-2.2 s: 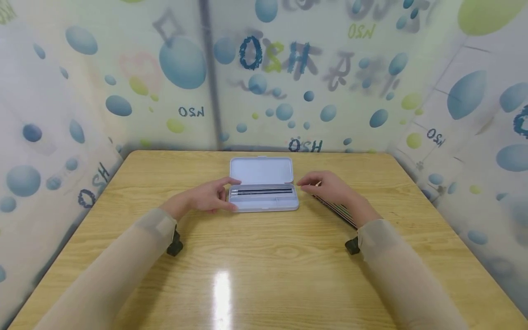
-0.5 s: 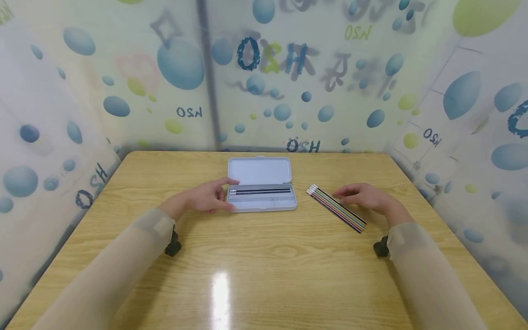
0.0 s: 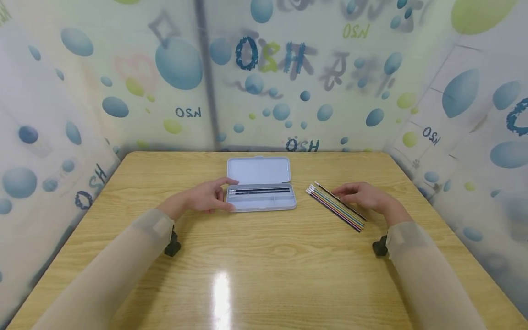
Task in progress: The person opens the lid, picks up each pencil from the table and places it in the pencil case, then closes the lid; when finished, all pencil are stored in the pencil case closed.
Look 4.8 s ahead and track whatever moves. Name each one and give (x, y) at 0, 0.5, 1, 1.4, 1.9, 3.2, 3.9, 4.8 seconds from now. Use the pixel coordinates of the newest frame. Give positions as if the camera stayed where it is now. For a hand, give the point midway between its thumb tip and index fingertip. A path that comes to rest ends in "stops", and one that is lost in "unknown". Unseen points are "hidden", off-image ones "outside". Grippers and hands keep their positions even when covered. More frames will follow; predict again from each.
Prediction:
black pencil: (342, 202) (342, 199) (341, 198) (342, 193) (329, 187) (269, 191) (261, 193) (260, 195)
right hand: (331, 196) (332, 197) (334, 195) (335, 191) (322, 187) (268, 190) (257, 192) (266, 187)

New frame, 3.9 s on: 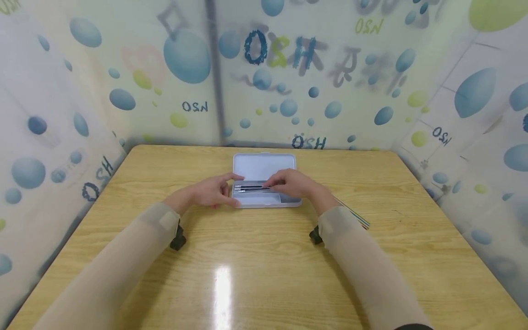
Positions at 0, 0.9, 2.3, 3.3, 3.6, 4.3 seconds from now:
right hand: (263, 189) (272, 184) (333, 195) (335, 194) stops

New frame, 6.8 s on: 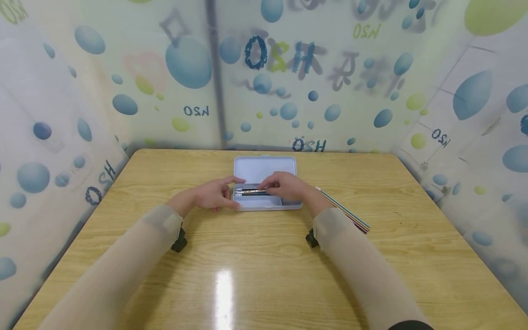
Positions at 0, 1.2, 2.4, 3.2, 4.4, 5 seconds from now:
green pencil: (344, 208) (344, 208) (344, 208) (346, 202) (349, 192) (327, 184)
right hand: (258, 191) (306, 189) (333, 199) (334, 198) (338, 190) (319, 184)

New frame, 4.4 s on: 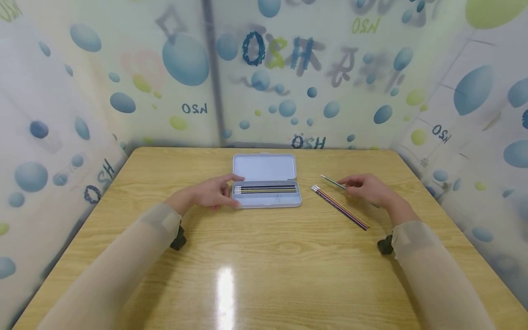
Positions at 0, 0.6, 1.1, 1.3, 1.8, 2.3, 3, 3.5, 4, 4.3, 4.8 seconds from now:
green pencil: (348, 190) (326, 182) (299, 185) (287, 184) (270, 186) (265, 188) stops
right hand: (337, 187) (318, 182) (292, 183) (282, 185) (266, 187) (259, 189) (261, 188) (290, 187) (329, 198) (334, 200) (334, 199)

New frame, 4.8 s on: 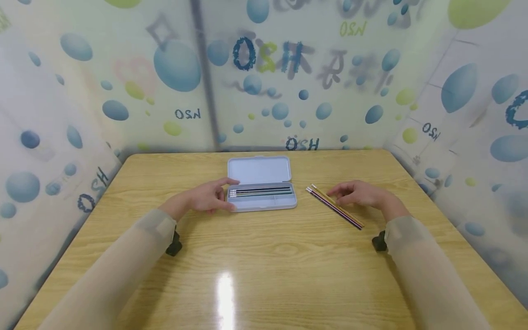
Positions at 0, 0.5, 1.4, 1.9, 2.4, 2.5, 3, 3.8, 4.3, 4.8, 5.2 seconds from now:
orange pencil: (337, 204) (338, 197) (342, 190) (333, 182) (314, 179) (309, 180) (283, 182) (260, 190) stops
right hand: (328, 199) (328, 195) (332, 187) (323, 181) (303, 180) (298, 179) (275, 183) (254, 189) (250, 191) (267, 187) (298, 187)

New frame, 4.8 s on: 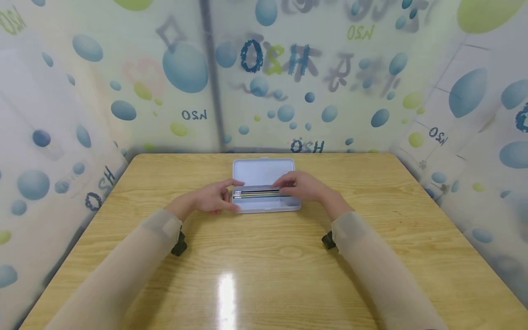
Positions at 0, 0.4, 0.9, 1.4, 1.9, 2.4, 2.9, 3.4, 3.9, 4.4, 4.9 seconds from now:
red pencil: (340, 211) (340, 211) (340, 211) (340, 211) (340, 210) (344, 205) (346, 202) (346, 191) (324, 185) (299, 183) (274, 186)
right hand: (272, 189) (303, 190) (328, 201) (328, 203) (329, 203) (332, 201) (333, 199) (334, 189) (314, 184) (289, 183) (269, 186)

